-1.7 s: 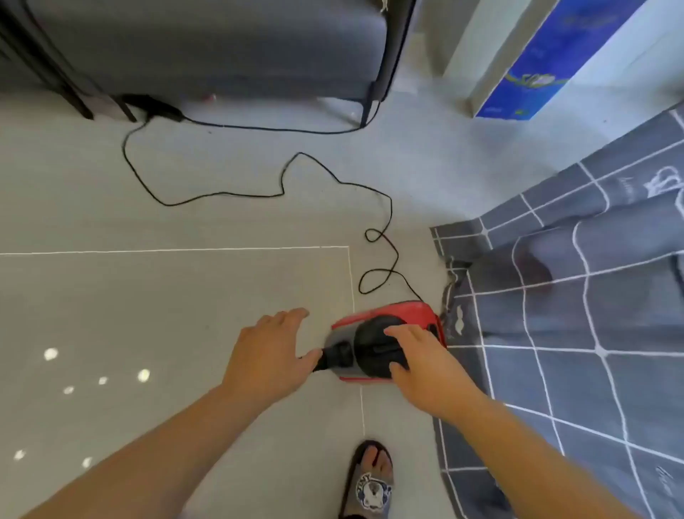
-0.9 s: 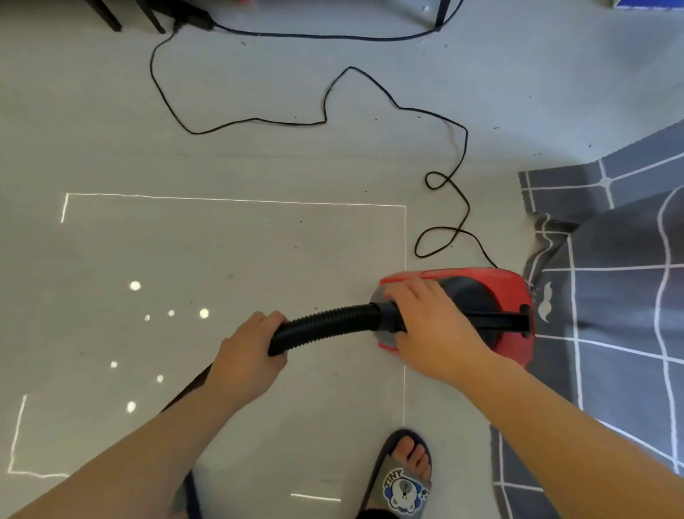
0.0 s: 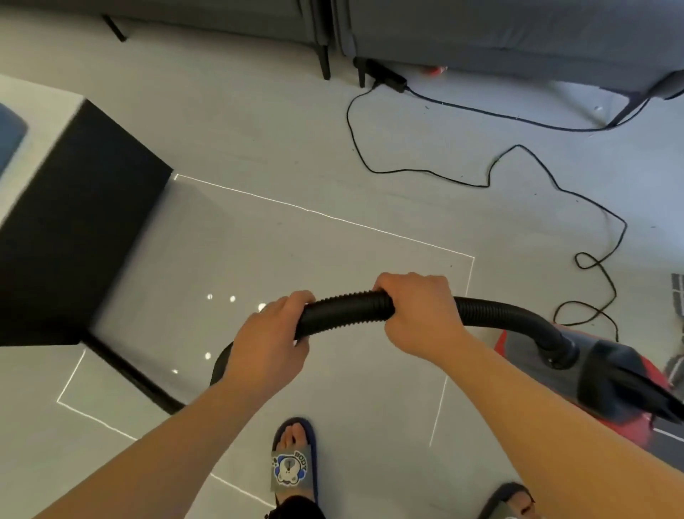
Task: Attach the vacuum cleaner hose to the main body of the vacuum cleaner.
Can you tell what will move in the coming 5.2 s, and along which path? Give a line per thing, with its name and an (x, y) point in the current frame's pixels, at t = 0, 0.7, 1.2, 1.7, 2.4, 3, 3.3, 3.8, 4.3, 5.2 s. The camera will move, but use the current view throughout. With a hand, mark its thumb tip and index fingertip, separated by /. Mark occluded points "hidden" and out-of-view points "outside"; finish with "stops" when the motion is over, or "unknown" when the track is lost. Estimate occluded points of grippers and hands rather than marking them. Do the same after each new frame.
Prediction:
red and black canister vacuum cleaner: (586, 380) (586, 380) (586, 380) (586, 380) (586, 380) outside (657, 424) (528, 256) (520, 213) (564, 238)
black vacuum hose with crevice nozzle: (321, 316) (245, 212) (241, 141) (261, 202) (543, 263) (676, 412) (606, 363) (460, 189) (458, 188) (522, 214)
left hand: (302, 339)/(311, 302) (225, 272)/(195, 255) (176, 59)/(180, 74) (246, 313)/(218, 256) (508, 305)/(516, 264) (627, 406)/(673, 384) (548, 368)/(597, 348) (422, 200)/(450, 183) (412, 201)/(444, 176) (496, 212)/(519, 203)
right hand: (392, 309)/(372, 296) (351, 233)/(330, 218) (389, 272)/(366, 249) (300, 64)/(303, 99) (584, 295)/(568, 295) (671, 450)/(651, 427) (632, 431)/(628, 431) (484, 264)/(499, 269) (475, 216)/(490, 221) (575, 251)/(571, 233)

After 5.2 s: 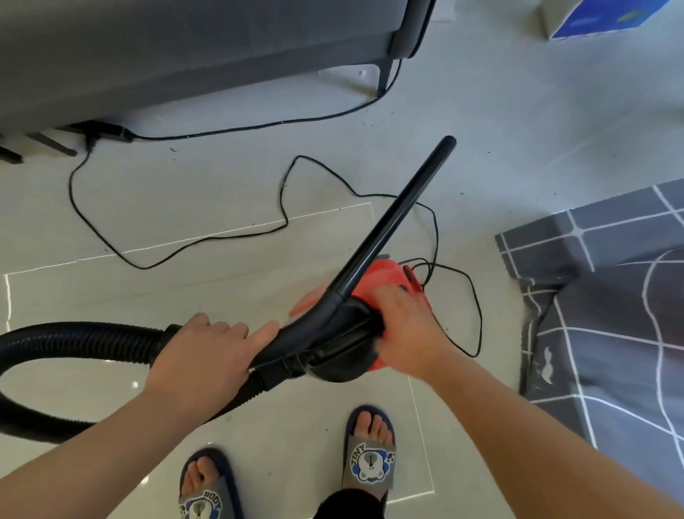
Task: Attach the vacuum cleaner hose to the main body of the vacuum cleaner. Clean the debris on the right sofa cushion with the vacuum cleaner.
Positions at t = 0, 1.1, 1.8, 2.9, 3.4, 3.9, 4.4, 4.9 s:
red and black canister vacuum cleaner: (358, 321) (377, 263) stops

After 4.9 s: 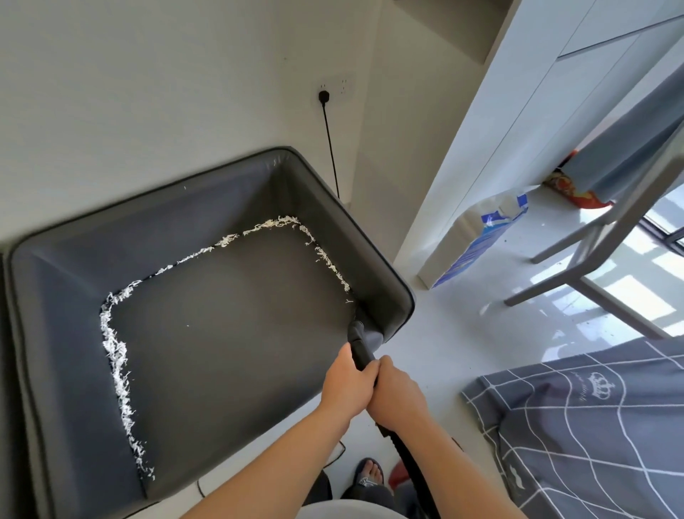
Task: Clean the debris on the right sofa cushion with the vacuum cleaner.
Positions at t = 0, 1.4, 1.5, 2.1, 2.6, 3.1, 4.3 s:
black vacuum hose with crevice nozzle: (364, 362) (373, 323) (379, 315) (394, 295) (382, 282) (372, 279) (335, 265)
left hand: (377, 355)/(365, 346) (388, 316)/(372, 313) (393, 308)/(373, 305) (408, 285)/(392, 286) (396, 273)/(374, 273) (386, 270)/(366, 271) (345, 255)/(320, 249)
right hand: (372, 386)/(376, 375) (381, 343)/(382, 335) (387, 336)/(386, 328) (399, 314)/(400, 305) (392, 305)/(392, 293) (380, 298)/(382, 289) (337, 287)/(343, 277)

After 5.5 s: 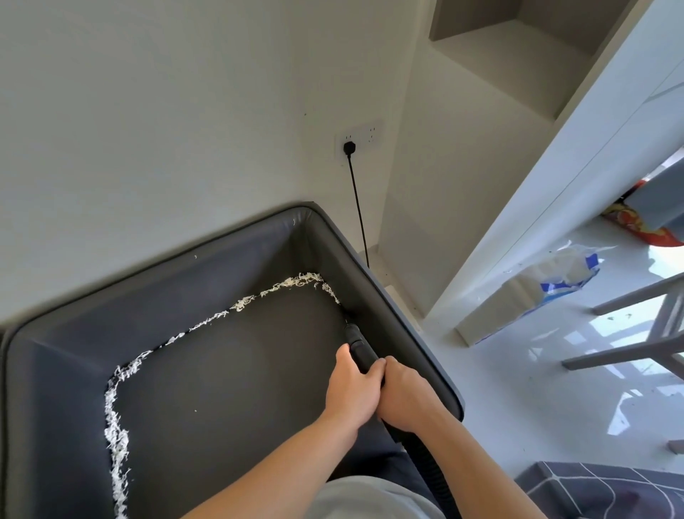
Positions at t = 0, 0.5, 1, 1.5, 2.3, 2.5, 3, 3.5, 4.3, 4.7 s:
black vacuum hose with crevice nozzle: (367, 361) (354, 347) (345, 334) (336, 328) (333, 312) (334, 306) (333, 297) (341, 284) (342, 277) (333, 284)
left hand: (381, 353)/(346, 335) (368, 341)/(338, 326) (359, 326)/(335, 316) (350, 320)/(326, 312) (344, 302)/(321, 296) (344, 297)/(318, 288) (343, 286)/(319, 281) (350, 275)/(339, 276) (350, 269)/(341, 271) (339, 276)/(331, 277)
right hand: (373, 391)/(376, 369) (359, 377)/(362, 358) (350, 358)/(354, 341) (339, 352)/(346, 333) (337, 337)/(342, 316) (338, 331)/(343, 311) (338, 319)/(343, 297) (342, 304)/(345, 296) (342, 298)/(344, 289) (333, 309)/(335, 298)

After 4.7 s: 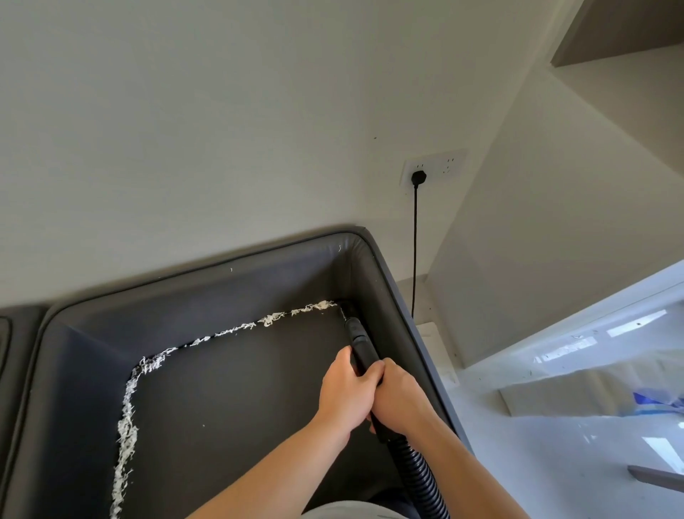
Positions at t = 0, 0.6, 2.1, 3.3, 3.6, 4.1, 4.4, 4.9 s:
black vacuum hose with crevice nozzle: (370, 358) (363, 362) (346, 356) (336, 354) (317, 365) (294, 376) (265, 392) (235, 402)
left hand: (379, 355)/(369, 350) (374, 360)/(365, 358) (356, 354)/(349, 353) (348, 350)/(331, 348) (331, 360)/(315, 359) (303, 371)/(285, 361) (275, 390)/(253, 378) (241, 404)/(228, 389)
right hand: (364, 389)/(369, 372) (362, 388)/(365, 375) (345, 387)/(348, 370) (336, 379)/(338, 370) (322, 392)/(325, 377) (298, 403)/(302, 385) (268, 423)/(274, 407) (234, 440)/(242, 422)

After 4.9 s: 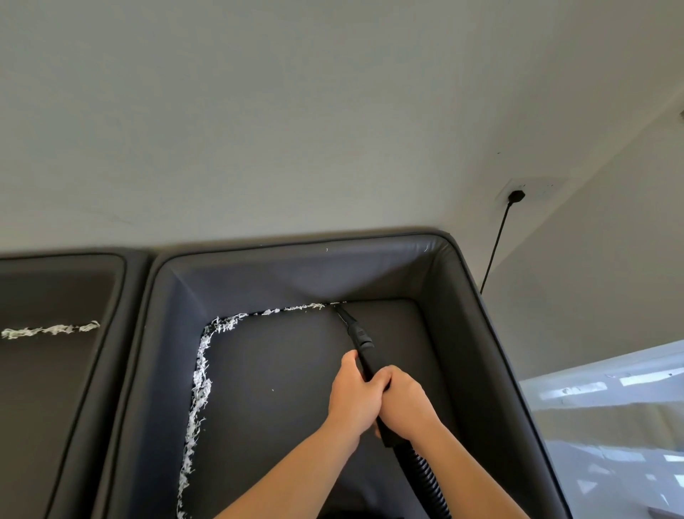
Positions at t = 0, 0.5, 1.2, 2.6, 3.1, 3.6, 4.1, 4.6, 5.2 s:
black vacuum hose with crevice nozzle: (374, 364) (397, 352) (400, 355) (372, 355) (368, 353) (366, 349) (342, 349) (286, 368) (245, 359)
left hand: (385, 366)/(367, 351) (409, 351)/(399, 350) (412, 356)/(408, 345) (385, 354)/(376, 350) (381, 352)/(367, 346) (378, 348)/(370, 348) (353, 346)/(344, 344) (297, 367)/(286, 359) (254, 361)/(241, 346)
right hand: (375, 396)/(377, 383) (396, 379)/(396, 365) (396, 385)/(402, 373) (374, 388)/(375, 371) (372, 385)/(372, 370) (371, 385)/(370, 369) (350, 386)/(348, 367) (290, 402)/(294, 388) (236, 389)/(239, 383)

